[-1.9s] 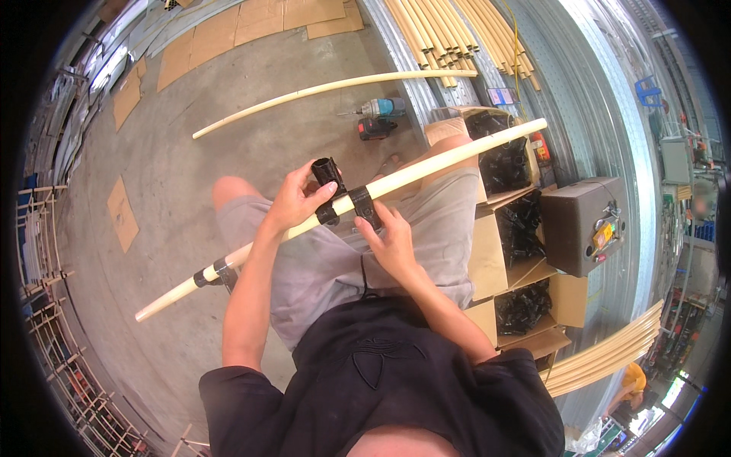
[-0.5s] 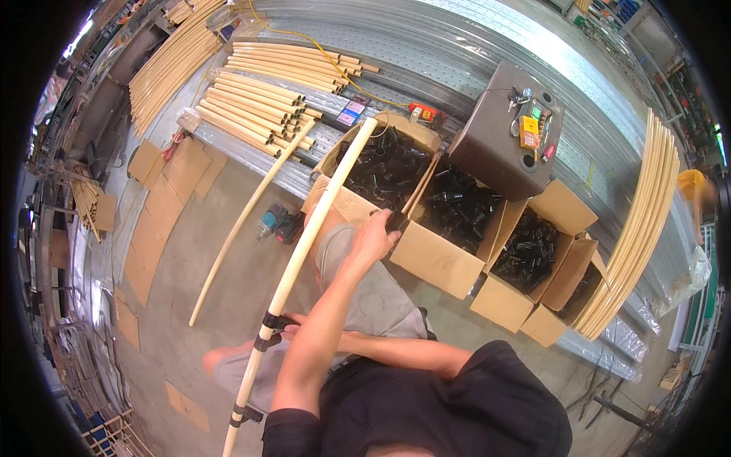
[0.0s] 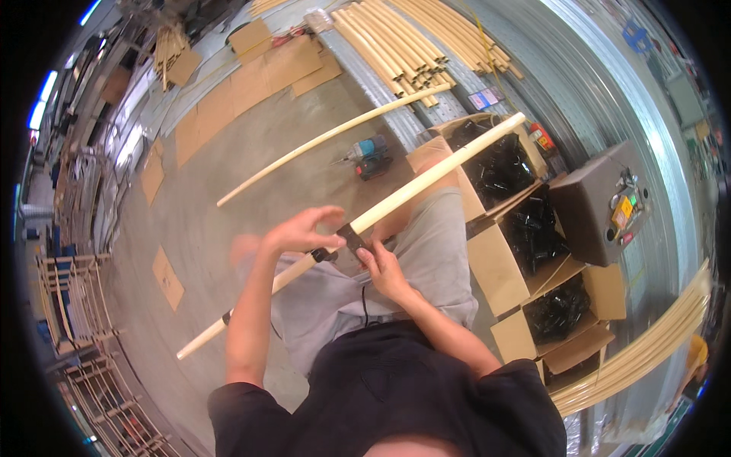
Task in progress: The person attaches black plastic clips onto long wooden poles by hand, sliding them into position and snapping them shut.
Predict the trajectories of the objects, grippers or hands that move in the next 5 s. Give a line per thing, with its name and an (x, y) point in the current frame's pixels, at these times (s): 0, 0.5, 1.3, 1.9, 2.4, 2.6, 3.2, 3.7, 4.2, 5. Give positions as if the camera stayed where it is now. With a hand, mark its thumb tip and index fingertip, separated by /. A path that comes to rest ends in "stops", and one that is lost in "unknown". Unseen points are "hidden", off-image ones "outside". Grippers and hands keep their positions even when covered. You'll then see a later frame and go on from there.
long cream pole: (356, 227) (332, 247) (344, 244) (346, 245) (344, 245) (345, 243) (342, 242) (341, 240) (340, 239) (348, 220)
black clip: (352, 238) (365, 235) (367, 237) (361, 243) (357, 238) (355, 238) (350, 237) (349, 235) (347, 233) (339, 227)
black clip: (228, 319) (255, 308) (255, 308) (246, 305) (244, 305) (244, 305) (243, 302) (244, 302) hidden hidden
left hand: (349, 235)/(351, 209) (354, 249)/(360, 230) (356, 253)/(355, 230) (362, 258)/(360, 245) (358, 255)/(357, 243) (356, 255)/(354, 242) (355, 256)/(351, 244) (352, 252)/(349, 243) (350, 253)/(350, 244) (342, 244)/(343, 236)
right hand: (363, 249)/(364, 247) (375, 245)/(369, 240) (372, 256)/(372, 244) (374, 259)/(376, 247) (363, 254)/(371, 254) (361, 254)/(371, 255) (364, 258)/(367, 253) (361, 255)/(366, 251) (357, 253)/(360, 249) (344, 246)/(350, 242)

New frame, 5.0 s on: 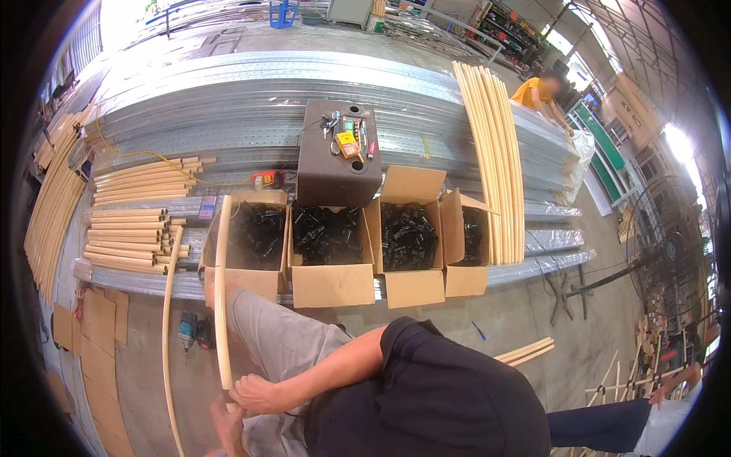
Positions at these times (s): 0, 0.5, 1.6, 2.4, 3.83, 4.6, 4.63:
long cream pole: (227, 386) (235, 404) (242, 421) (245, 420) (256, 402) (283, 397) (283, 398)
black clip: (230, 396) (233, 395) (233, 374) (237, 378) (255, 393) (293, 397) (290, 397)
left hand: (243, 402)/(239, 398) (249, 401)/(243, 395) (252, 381)/(243, 378) (256, 386)/(250, 380) (273, 399)/(263, 397) (305, 389)/(280, 395) (306, 392)/(280, 399)
right hand: (248, 402)/(247, 395) (254, 398)/(249, 390) (246, 367)/(243, 366) (252, 368)/(243, 371) (273, 397)/(272, 388) (384, 219)/(378, 226) (381, 220)/(375, 227)

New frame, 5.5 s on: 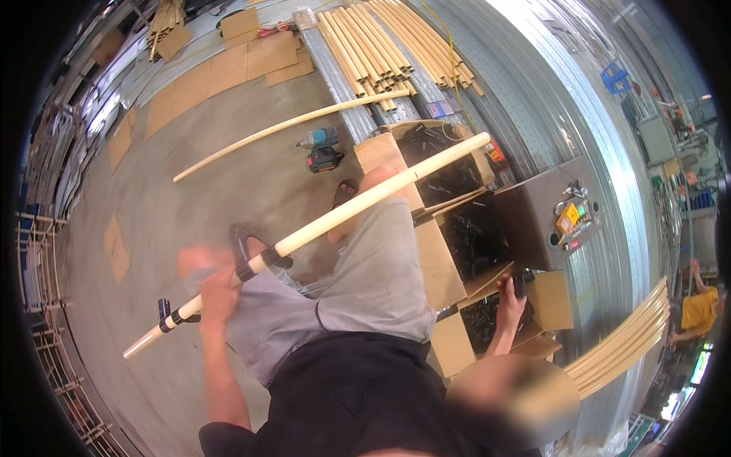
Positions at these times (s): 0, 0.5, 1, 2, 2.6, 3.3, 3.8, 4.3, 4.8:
long cream pole: (291, 243) (285, 257) stops
black clip: (273, 257) (265, 264) (254, 260) stops
black clip: (243, 266) (235, 261) (230, 259) stops
black clip: (183, 318) (165, 292) stops
black clip: (164, 316) (148, 287) stops
black clip: (521, 282) (359, 223) (338, 220) (329, 221) (331, 222) (339, 228) (334, 230) (331, 231) (328, 232)
left hand: (240, 281)/(238, 272) (233, 281)/(228, 260) (322, 240)/(322, 205) (316, 237)/(316, 214) (321, 241)/(320, 216) (323, 233)/(321, 217) (316, 230)/(317, 224) stops
right hand: (513, 279)/(511, 274) (345, 235)/(348, 227) (332, 236)/(333, 219) (334, 232)/(333, 204) (333, 231)/(336, 208) (339, 233)/(348, 210) (327, 238)/(342, 211) (324, 241)/(340, 212) (320, 240)/(336, 215)

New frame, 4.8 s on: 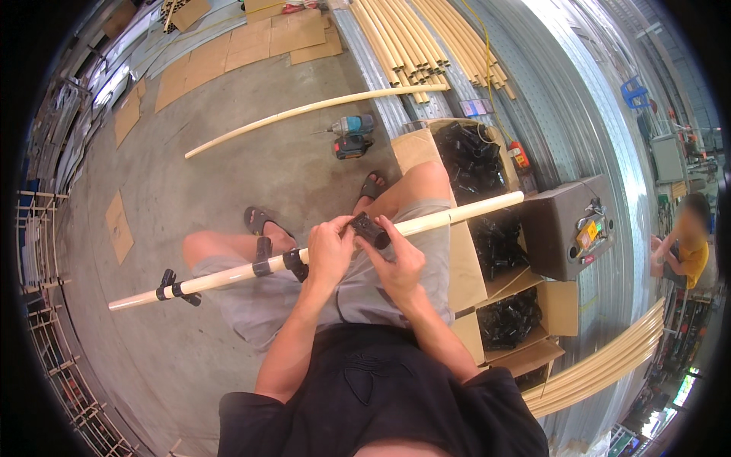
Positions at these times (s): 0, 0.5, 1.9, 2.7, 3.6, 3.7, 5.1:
long cream pole: (314, 252) (314, 252) (314, 252) (314, 252) (314, 252) (314, 252) (348, 245)
black clip: (370, 231) (367, 225) (381, 204) (371, 203) (369, 201) (369, 201) (553, 195)
left hand: (353, 224)/(355, 217) (352, 222)/(358, 219) (363, 202)/(376, 202) (357, 205)/(368, 206) (360, 198)/(367, 197) (361, 198)/(368, 197) (411, 221)/(407, 211)
right hand: (363, 240)/(384, 216) (376, 248)/(390, 218) (376, 215)/(390, 187) (368, 214)/(381, 189) (365, 213)/(378, 186) (365, 213)/(379, 186) (553, 192)/(563, 188)

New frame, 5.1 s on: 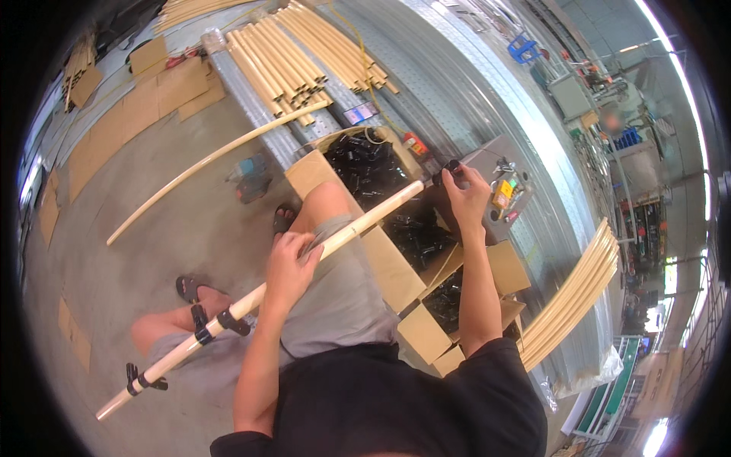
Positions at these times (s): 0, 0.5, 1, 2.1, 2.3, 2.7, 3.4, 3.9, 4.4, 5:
long cream pole: (272, 288) (272, 288) (272, 292) (251, 300) (248, 302) (261, 294) (260, 290) (262, 284) (258, 283) (266, 287)
black clip: (150, 382) (148, 382) (146, 384) (135, 379) (137, 380) (140, 376) (145, 377) (145, 380) (156, 381) (156, 381)
black clip: (449, 174) (431, 181) (425, 177) (436, 174) (435, 171) (432, 171) (420, 172) (360, 200) (345, 206) (340, 225)
left hand: (318, 248)/(311, 239) (326, 263)/(317, 252) (326, 264)/(319, 250) (339, 256)/(332, 244) (336, 252)/(328, 245) (338, 256)/(333, 240) (334, 251)/(326, 234) (343, 244)/(336, 224) (353, 229)/(350, 218) (345, 247)/(336, 235)
right hand: (447, 172)/(457, 164) (426, 181)/(434, 175) (422, 178)/(429, 173) (434, 172)/(441, 167) (433, 172)/(440, 168) (427, 172)/(438, 165) (414, 172)/(426, 171) (353, 203)/(371, 203) (336, 200)/(362, 197) (335, 218)/(336, 211)

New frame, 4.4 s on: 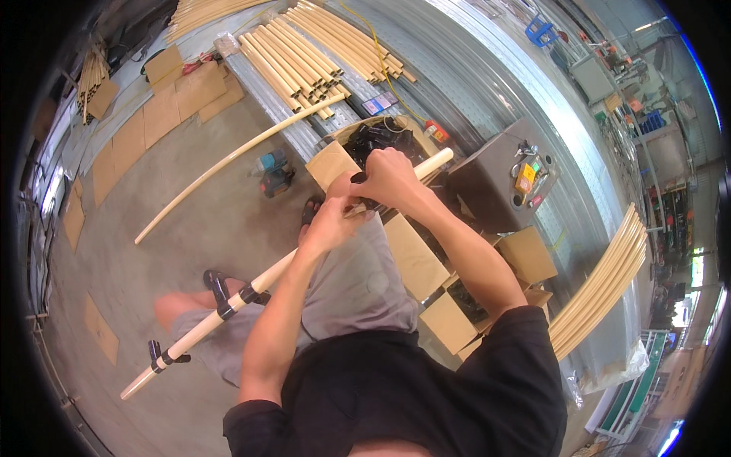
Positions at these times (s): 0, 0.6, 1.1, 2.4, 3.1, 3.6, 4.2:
long cream pole: (280, 268) (290, 272) (291, 273) (297, 271) (284, 253) (289, 256) (280, 267)
black clip: (155, 356) (158, 358) (161, 358) (162, 355) (156, 366) (154, 370) (152, 371)
black clip: (363, 191) (359, 209) (357, 206) (364, 207) (347, 180) (349, 188) (350, 188)
left hand: (372, 213)/(369, 202) (365, 232)/(357, 220) (367, 231)/(359, 222) (368, 210)/(369, 214) (352, 179)/(340, 194) (358, 188)/(346, 200) (359, 189)/(348, 201)
right hand: (353, 185)/(379, 181) (353, 203)/(355, 196) (359, 207)/(355, 203) (359, 202)/(357, 195) (357, 199)/(362, 188) (359, 199)/(366, 199) (358, 199)/(368, 200)

